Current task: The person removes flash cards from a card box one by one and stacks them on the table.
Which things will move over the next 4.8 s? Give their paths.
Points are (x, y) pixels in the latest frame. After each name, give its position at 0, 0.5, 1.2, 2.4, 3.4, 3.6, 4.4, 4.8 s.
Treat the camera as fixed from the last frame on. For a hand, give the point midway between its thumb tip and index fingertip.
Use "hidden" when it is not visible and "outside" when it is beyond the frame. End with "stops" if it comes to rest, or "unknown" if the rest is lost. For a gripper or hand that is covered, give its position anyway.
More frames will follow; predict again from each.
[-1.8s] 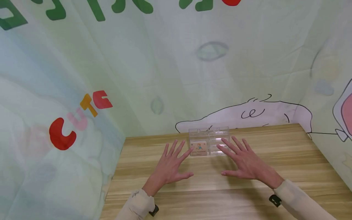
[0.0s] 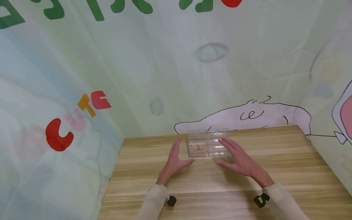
left hand: (181, 147) (183, 147) (187, 141) stops
right hand: (211, 151) (207, 150) (200, 149) stops

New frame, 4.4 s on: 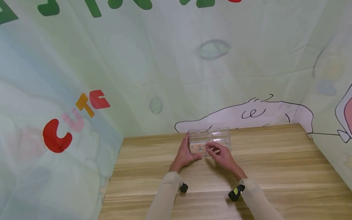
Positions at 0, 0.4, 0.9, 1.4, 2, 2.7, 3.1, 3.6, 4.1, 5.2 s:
peach flash card (play football): (199, 149) (199, 149) (199, 149) (198, 149) (199, 151) (199, 149) (201, 148) (206, 150) (214, 159) (221, 172)
right hand: (200, 147) (200, 147) (200, 147) (200, 147) (199, 148) (198, 147) (201, 145) (205, 145) (212, 153) (216, 167)

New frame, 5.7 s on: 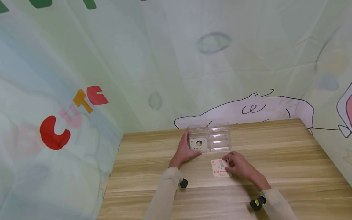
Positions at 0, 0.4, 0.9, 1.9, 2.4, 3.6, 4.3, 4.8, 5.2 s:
right hand: (216, 163) (217, 163) (217, 162) (202, 146) (199, 144) (197, 144) (196, 145) (199, 142) (202, 141)

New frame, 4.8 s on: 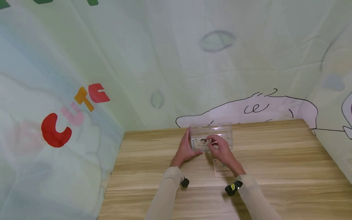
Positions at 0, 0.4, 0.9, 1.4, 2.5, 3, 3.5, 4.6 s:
cream flash card (throat): (202, 144) (205, 144) (210, 146) (217, 153) (223, 165) stops
right hand: (200, 142) (203, 140) (208, 142) (214, 147) (219, 159) stops

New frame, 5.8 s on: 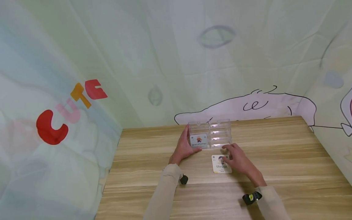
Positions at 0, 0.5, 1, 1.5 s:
right hand: (214, 152) (206, 144) (200, 140) (200, 140)

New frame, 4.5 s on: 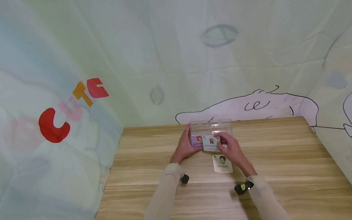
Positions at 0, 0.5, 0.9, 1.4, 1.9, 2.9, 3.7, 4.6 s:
light blue flash card (grandfather): (211, 144) (218, 149) (220, 156) (222, 160) (223, 162) stops
right hand: (209, 139) (215, 145) (218, 150) (219, 154) (219, 156) (216, 157) (216, 157) (217, 152)

